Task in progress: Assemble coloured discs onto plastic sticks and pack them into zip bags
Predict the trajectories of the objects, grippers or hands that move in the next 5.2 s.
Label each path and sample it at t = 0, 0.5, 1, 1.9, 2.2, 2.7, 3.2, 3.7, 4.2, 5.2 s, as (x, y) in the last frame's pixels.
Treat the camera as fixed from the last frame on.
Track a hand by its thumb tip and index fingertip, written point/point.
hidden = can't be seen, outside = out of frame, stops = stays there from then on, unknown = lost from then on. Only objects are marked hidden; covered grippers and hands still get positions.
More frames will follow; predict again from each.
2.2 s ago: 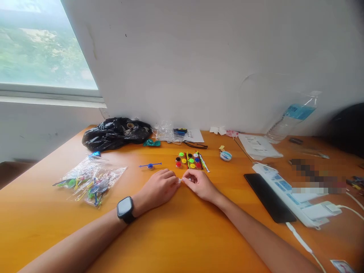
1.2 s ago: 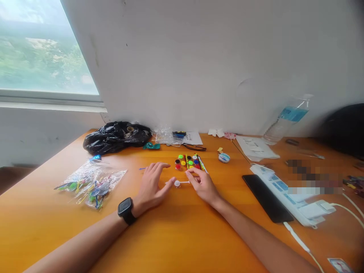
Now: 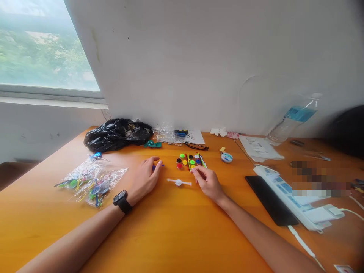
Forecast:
blue disc-and-stick spinner: hidden (158, 171) hidden hidden hidden (147, 169) stops
white disc-and-stick spinner: (179, 183) (179, 183) (179, 183) (167, 183) (163, 178) (154, 169) stops
red disc: (179, 165) (179, 165) (179, 165) (179, 165) (179, 165) (179, 165) (179, 165) (180, 165) (180, 171) (179, 185)
red plastic stick: (188, 162) (188, 162) (188, 162) (188, 162) (188, 162) (188, 162) (188, 162) (185, 171) (182, 178) (182, 180)
left hand: (161, 162)/(161, 161) (165, 166)/(166, 163) (167, 167)/(169, 165) (169, 185)/(182, 173) (162, 172)/(168, 164) (173, 182)/(180, 166) (181, 193)/(186, 170) (181, 192)/(187, 170) (181, 192)/(187, 171) (179, 188)/(183, 180)
right hand: (193, 169)/(192, 176) (191, 171)/(189, 177) (190, 173)/(189, 179) (184, 187)/(181, 180) (186, 185)/(184, 172) (185, 184)/(187, 170) (185, 183)/(186, 171) (184, 188)/(186, 190) (184, 189)/(182, 191) (189, 179)/(186, 181)

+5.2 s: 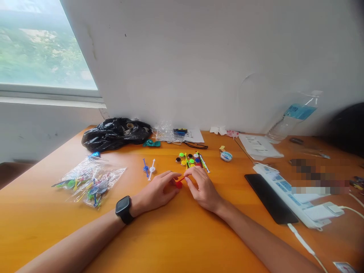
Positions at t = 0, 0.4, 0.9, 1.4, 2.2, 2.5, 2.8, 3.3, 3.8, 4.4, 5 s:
left hand: (178, 188)/(182, 179) (176, 183)/(180, 180) (174, 182)/(179, 183) (176, 186)/(182, 186) (180, 186)/(177, 190) (182, 191)/(179, 192) (181, 192)/(180, 189) (168, 176)/(172, 167) (173, 180)/(176, 172) (184, 202)/(187, 178) (184, 198)/(185, 173)
right hand: (187, 178)/(185, 180) (185, 182)/(181, 183) (185, 183)/(183, 185) (187, 185)/(187, 188) (189, 185)/(188, 188) (186, 185)/(188, 188) (185, 182)/(187, 186) (200, 163)/(197, 176) (192, 171)/(189, 172) stops

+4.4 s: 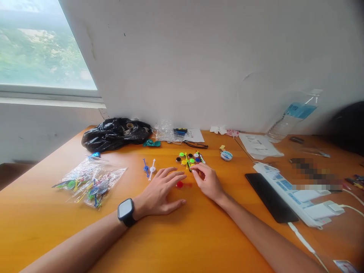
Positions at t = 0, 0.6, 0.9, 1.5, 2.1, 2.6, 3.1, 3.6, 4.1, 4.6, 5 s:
white disc-and-stick spinner: (152, 169) (152, 169) (152, 169) (152, 169) (152, 169) (150, 162) (151, 167) stops
red disc: (179, 184) (179, 184) (179, 184) (173, 186) hidden hidden (156, 170) stops
red plastic stick: (180, 184) (180, 184) (180, 184) (173, 188) hidden hidden (158, 168) stops
yellow disc: (184, 162) (184, 162) (184, 162) (184, 162) (184, 162) (184, 162) (184, 169) (183, 176) (183, 183) stops
yellow plastic stick: hidden hidden hidden (187, 166) (187, 168) (185, 172) (180, 179) (177, 179) (184, 172) (185, 175) (186, 176)
left hand: (185, 201)/(188, 178) (185, 198)/(186, 173) (184, 198)/(185, 172) (178, 186)/(178, 184) (160, 180)/(171, 173) (153, 176)/(164, 169) (173, 183)/(180, 178) (179, 191)/(188, 186) (179, 191)/(183, 193) (179, 187)/(187, 175) (176, 184)/(183, 180)
right hand: (194, 170)/(190, 171) (193, 171)/(189, 172) (192, 174)/(186, 170) (191, 176)/(186, 175) (189, 179)/(188, 183) (186, 184)/(182, 185) (184, 189)/(182, 192) (186, 181)/(182, 184) (190, 175)/(188, 176) (187, 180)/(184, 181) (189, 178)/(186, 174)

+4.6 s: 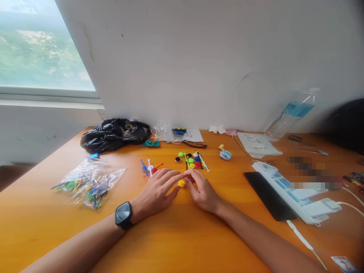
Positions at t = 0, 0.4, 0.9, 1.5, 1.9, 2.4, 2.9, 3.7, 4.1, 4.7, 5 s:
yellow disc: (181, 183) (181, 183) (182, 183) (181, 183) (182, 185) (183, 185) (181, 185) (181, 185) (181, 185) (181, 184) (175, 179)
yellow plastic stick: (184, 175) (185, 176) (182, 180) (182, 181) (183, 182) (184, 184) (182, 185) (182, 185) (182, 185) (181, 184) (184, 181)
left hand: (178, 187)/(186, 175) (175, 184)/(182, 180) (177, 184)/(177, 184) (177, 184)/(179, 184) (179, 188)/(183, 187) (183, 194)/(181, 189) (175, 181)/(179, 168) (174, 179)/(178, 173) (174, 178)/(177, 173) (179, 187)/(184, 180) (180, 191)/(183, 191)
right hand: (186, 180)/(183, 180) (187, 178)/(184, 174) (185, 180)/(184, 183) (187, 181)/(187, 183) (187, 181)/(186, 183) (186, 182)/(186, 184) (196, 164)/(193, 178) (195, 170)/(189, 170) (195, 173)/(185, 171) (192, 177)/(184, 179) (190, 179)/(183, 181)

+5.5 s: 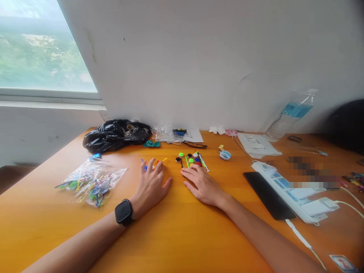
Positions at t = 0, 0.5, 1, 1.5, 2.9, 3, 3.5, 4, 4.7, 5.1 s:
yellow disc: (167, 170) (160, 164) stops
black disc: (178, 159) (178, 165) (178, 171) (177, 177) (178, 180) stops
black plastic stick: (182, 165) (178, 176) (179, 178) (176, 192) (183, 177) (183, 178) (183, 179) (181, 179) stops
left hand: (170, 177)/(170, 168) (175, 183)/(180, 173) (176, 184)/(177, 168) (180, 191)/(184, 173) (176, 181)/(181, 179) (176, 182)/(182, 179) (177, 185)/(180, 184) (179, 187)/(182, 184) (173, 178)/(177, 169) (175, 180)/(179, 171)
right hand: (186, 182)/(179, 173) (184, 186)/(180, 188) (186, 180)/(180, 180) (183, 189)/(180, 193) (187, 179)/(184, 181) (187, 179)/(184, 181) (187, 180)/(183, 181) (185, 179)/(183, 181) (194, 167)/(192, 169) (193, 168)/(191, 171)

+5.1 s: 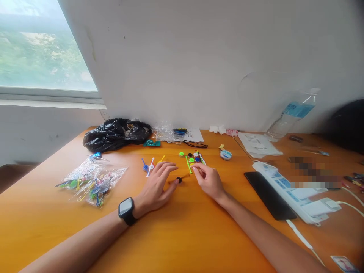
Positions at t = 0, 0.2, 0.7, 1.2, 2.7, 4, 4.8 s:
black plastic stick: (180, 179) (180, 179) (180, 179) (180, 179) (173, 164) (161, 162) hidden
green plastic stick: (189, 165) (189, 165) (189, 165) (189, 165) (188, 165) (182, 180) (188, 159)
left hand: (176, 180)/(179, 170) (179, 186)/(183, 171) (161, 166)/(161, 163) (162, 168)/(167, 160) (175, 182)/(178, 175) (176, 182)/(182, 176) (170, 173)/(173, 166)
right hand: (193, 168)/(191, 171) (193, 169)/(191, 172) (193, 170)/(191, 173) (192, 171)/(190, 174) (189, 177)/(190, 178) (185, 181)/(183, 184) (191, 172)/(187, 164)

